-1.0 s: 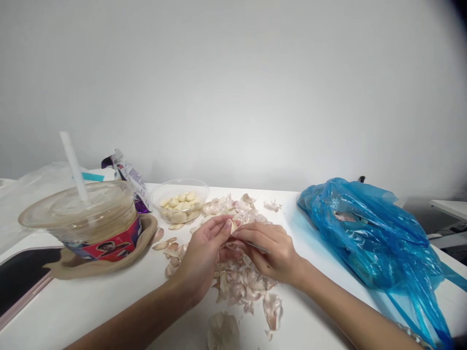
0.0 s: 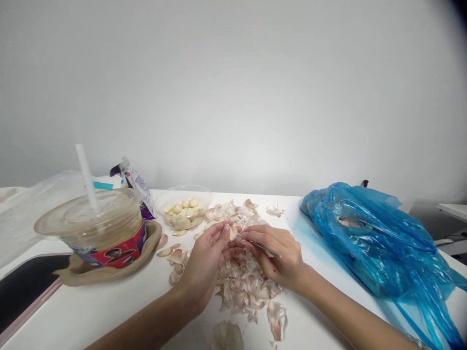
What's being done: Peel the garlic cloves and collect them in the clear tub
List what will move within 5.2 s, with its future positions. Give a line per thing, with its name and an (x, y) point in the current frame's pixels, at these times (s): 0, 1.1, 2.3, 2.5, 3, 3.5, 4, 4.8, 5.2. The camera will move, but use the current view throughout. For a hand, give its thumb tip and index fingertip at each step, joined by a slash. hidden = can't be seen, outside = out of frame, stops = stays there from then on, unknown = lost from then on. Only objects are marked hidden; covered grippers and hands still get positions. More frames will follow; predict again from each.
small thin metal knife: (264, 250) (265, 256) (257, 255) (258, 256) (261, 252) (262, 252) (262, 251) (258, 253) (268, 251)
right hand: (252, 246)/(241, 240) (249, 250)/(238, 243) (245, 254)/(232, 249) (247, 252)/(233, 247) (250, 249)/(236, 245) (248, 249)/(237, 245) (247, 251)/(236, 245) (247, 251)/(235, 246) (252, 247)/(242, 241)

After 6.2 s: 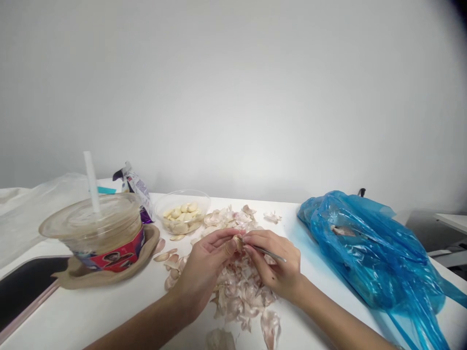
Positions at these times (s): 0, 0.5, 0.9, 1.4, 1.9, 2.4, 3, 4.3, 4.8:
small thin metal knife: (269, 253) (264, 250) (264, 244) (266, 241) (265, 243) (264, 238) (263, 239) (263, 244) (260, 247)
right hand: (252, 249)/(243, 244) (249, 250)/(240, 244) (251, 246)/(243, 242) (253, 244)/(244, 241) (252, 246)/(244, 242) (254, 239)/(246, 237) (250, 242)/(243, 239) (251, 246)/(242, 239) (249, 247)/(240, 243)

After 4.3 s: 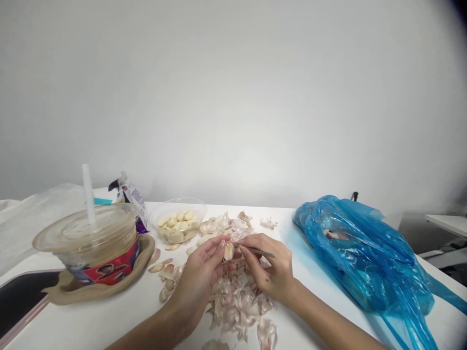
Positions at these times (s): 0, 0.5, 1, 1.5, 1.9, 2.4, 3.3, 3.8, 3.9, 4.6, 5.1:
garlic clove: (228, 251) (229, 251) (230, 255) (225, 253) (226, 253) (231, 251) (226, 242) (235, 254) (239, 263) (235, 256) (233, 248)
small thin metal knife: (258, 252) (255, 254) (254, 261) (253, 266) (253, 263) (255, 254) (265, 237) (258, 235) (256, 239) (247, 244) (259, 228)
left hand: (230, 245)/(232, 239) (230, 245)/(235, 244) (230, 247)/(236, 248) (227, 245)/(231, 246) (226, 243)/(231, 244) (231, 245)/(231, 242) (230, 243)/(229, 236) (241, 250)/(241, 248) (244, 253)/(243, 253) (237, 248)/(239, 247) (234, 245)/(234, 237)
right hand: (246, 254)/(237, 247) (244, 255)/(236, 251) (241, 261)/(233, 256) (238, 264)/(230, 258) (241, 262)/(233, 256) (244, 253)/(235, 245) (262, 237)/(252, 244) (258, 238)/(258, 256) (256, 241)/(256, 258) (248, 246)/(242, 252) (258, 233)/(256, 248)

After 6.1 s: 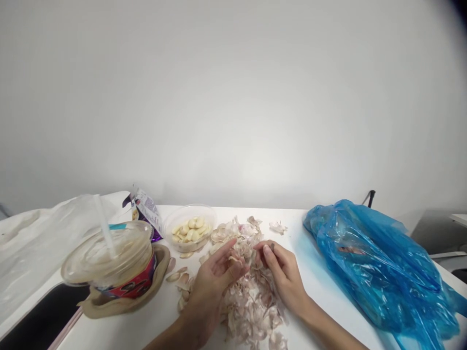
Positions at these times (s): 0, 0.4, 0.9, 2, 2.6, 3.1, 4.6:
small thin metal knife: (264, 246) (269, 251) (264, 256) stops
left hand: (242, 260)/(236, 240) (236, 254)/(238, 244) (247, 263)/(246, 253) (242, 263)/(242, 259) (243, 264)/(242, 260) (243, 265)/(243, 259) (246, 267)/(246, 264)
right hand: (266, 249)/(255, 255) (270, 249)/(258, 258) (260, 258)/(253, 254) stops

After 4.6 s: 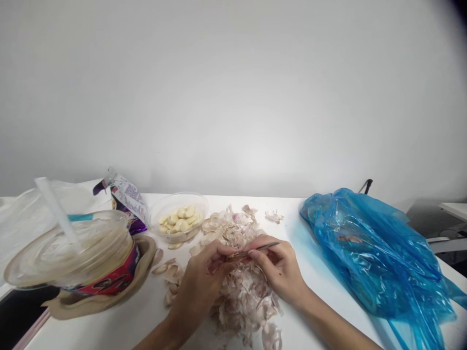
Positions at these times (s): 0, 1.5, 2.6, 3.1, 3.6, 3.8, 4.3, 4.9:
right hand: (252, 251)/(244, 253) (247, 253)/(243, 257) (253, 244)/(249, 248) (254, 241)/(252, 243) (254, 242)/(250, 245) (252, 243)/(248, 248) (251, 250)/(245, 254) (251, 248)/(246, 251)

